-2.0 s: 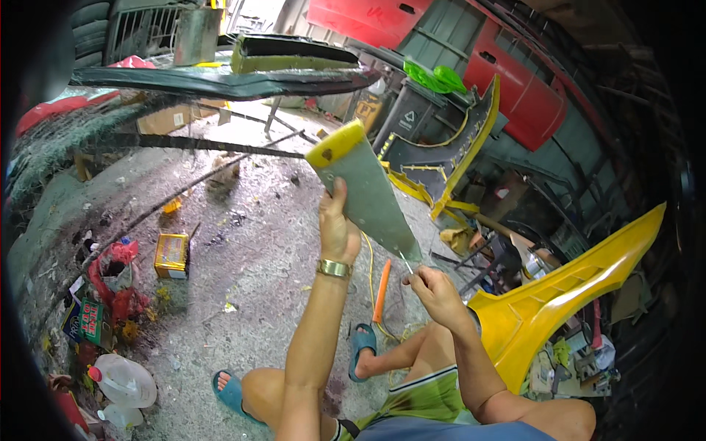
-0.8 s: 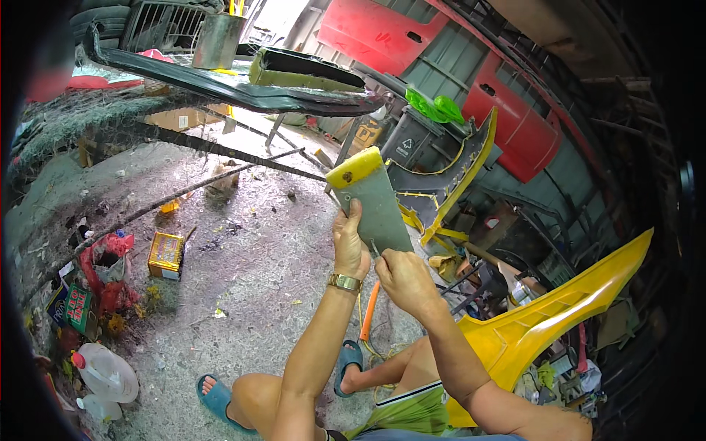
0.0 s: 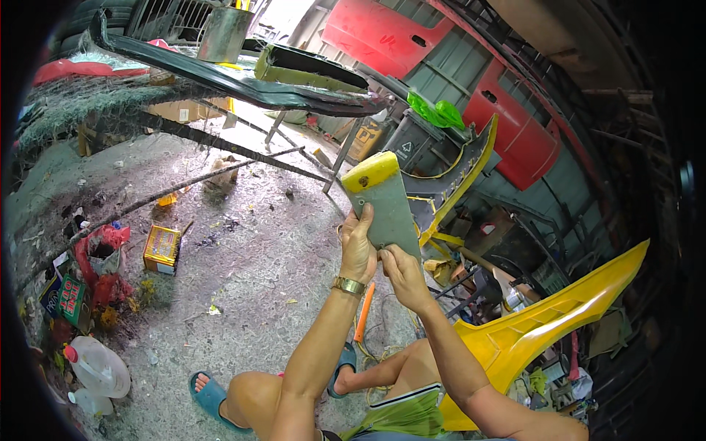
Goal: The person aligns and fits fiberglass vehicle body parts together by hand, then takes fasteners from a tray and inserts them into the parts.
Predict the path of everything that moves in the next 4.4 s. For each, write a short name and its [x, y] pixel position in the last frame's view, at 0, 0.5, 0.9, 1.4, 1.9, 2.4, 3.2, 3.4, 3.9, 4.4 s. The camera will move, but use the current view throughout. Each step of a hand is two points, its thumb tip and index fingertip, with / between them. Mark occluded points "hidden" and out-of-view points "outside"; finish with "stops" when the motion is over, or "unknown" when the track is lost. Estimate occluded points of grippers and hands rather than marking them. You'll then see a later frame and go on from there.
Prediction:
long curved grey fiberglass part with yellow end: [386, 207] [383, 206] [378, 205] [365, 220] [362, 272] [343, 283] [329, 266] [335, 262] [345, 258] [348, 269]
L-shaped metal hex key: hidden hidden hidden [353, 254] [329, 284] [320, 308] [310, 295] [310, 295] [320, 292] hidden
left hand: [368, 204]/[373, 196] [364, 204]/[369, 195] [359, 200]/[363, 192] [342, 205]/[340, 204] [313, 235]/[312, 228] [299, 253]/[300, 244] [278, 256]/[280, 246] [276, 255]/[279, 248] [299, 251]/[294, 237] [301, 243]/[293, 231]
right hand: [386, 251]/[386, 260] [382, 251]/[381, 262] [375, 248]/[374, 258] [356, 261]/[357, 276] [320, 298]/[323, 305] [295, 399]/[292, 396] [283, 398]/[280, 396] [283, 394]/[286, 394] [359, 334]/[351, 328] [288, 234]/[277, 228]

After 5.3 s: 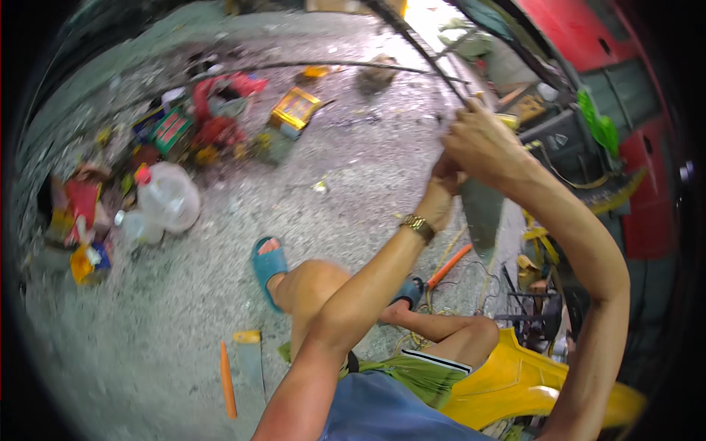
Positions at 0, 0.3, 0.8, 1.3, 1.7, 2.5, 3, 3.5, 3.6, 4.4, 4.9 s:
long curved grey fiberglass part with yellow end: [485, 209] [480, 212] [482, 214] [483, 214] [481, 219] [484, 217] [481, 218] [473, 203] [473, 209] [472, 223] [470, 225]
L-shaped metal hex key: hidden [450, 216] [451, 216] [450, 213] [447, 217] [447, 209] [447, 212] [447, 204] [448, 207] [431, 196] [429, 198]
left hand: [465, 169]/[461, 150] [459, 167]/[457, 149] [458, 168]/[453, 148] [457, 167]/[453, 148] [454, 166]/[448, 147] [455, 161]/[450, 143] [455, 160]/[449, 142] [456, 154]/[455, 139] [458, 150]/[457, 137] [442, 145]/[444, 130] [438, 149]/[444, 137]
right hand: [457, 149]/[458, 146] [466, 149]/[467, 143] [452, 155]/[454, 149] [455, 156]/[456, 152] [453, 154]/[454, 150] [450, 150]/[450, 146] [446, 149]/[446, 142] [450, 147]/[448, 137] [449, 146]/[447, 133] [444, 134]/[436, 115] [446, 158]/[438, 138]

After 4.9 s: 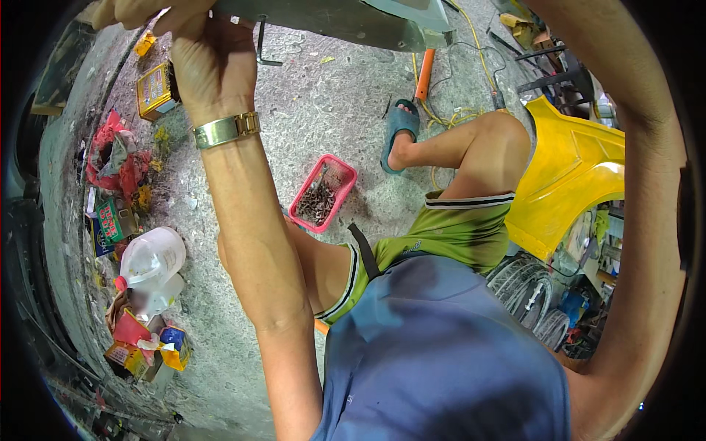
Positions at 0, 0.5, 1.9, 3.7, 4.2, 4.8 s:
long curved grey fiberglass part with yellow end: [359, 18] outside outside outside [335, 28] [348, 84]
L-shaped metal hex key: [260, 44] [260, 36] hidden hidden [247, 74] hidden
left hand: [191, 5]/outside outside outside outside [194, 38]/[192, 31] [158, 189]/[194, 167]
right hand: [171, 17]/[136, 25] [194, 1]/outside unknown

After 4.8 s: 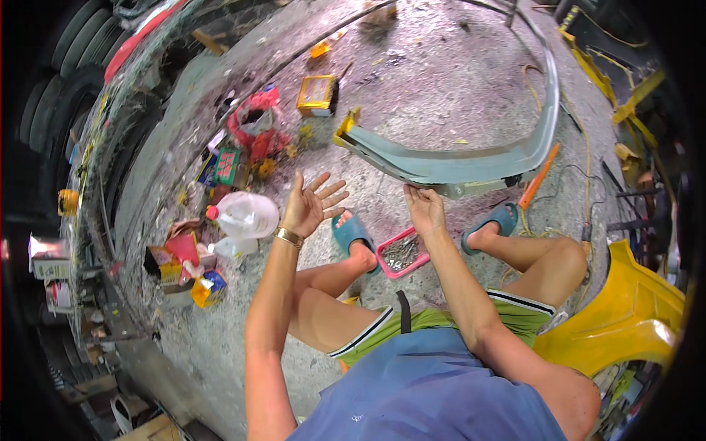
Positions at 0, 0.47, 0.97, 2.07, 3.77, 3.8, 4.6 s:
long curved grey fiberglass part with yellow end: [469, 171] [484, 174] stops
small metal bolt: hidden hidden hidden hidden [445, 241] [445, 242] [429, 245]
left hand: [297, 171]/[330, 173] [292, 266]/[286, 264] [341, 298]/[323, 288] [349, 298]/[348, 294] [441, 244]/[443, 233] [440, 244]/[442, 235] [429, 245]/[427, 252]
right hand: [422, 188]/[420, 180] [439, 222]/[436, 218] [470, 244]/[467, 242] [451, 267]/[451, 263] [452, 234]/[447, 232] [451, 235]/[447, 233] [442, 254]/[443, 251]

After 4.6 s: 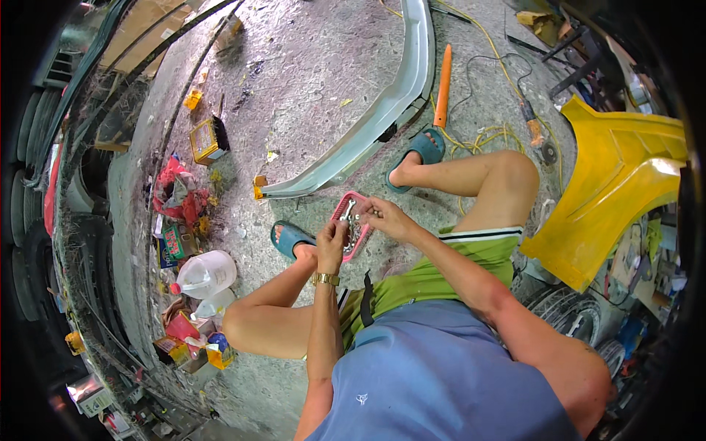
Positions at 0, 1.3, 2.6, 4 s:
long curved grey fiberglass part with yellow end: [384, 115] [367, 137] [342, 104] [343, 104]
left hand: [344, 219]/[348, 226] [333, 185]/[335, 180] [302, 151]/[307, 158] [310, 145]/[310, 144]
right hand: [362, 221]/[362, 217] [358, 174]/[358, 172] [320, 150]/[315, 151] [350, 154]/[350, 152]

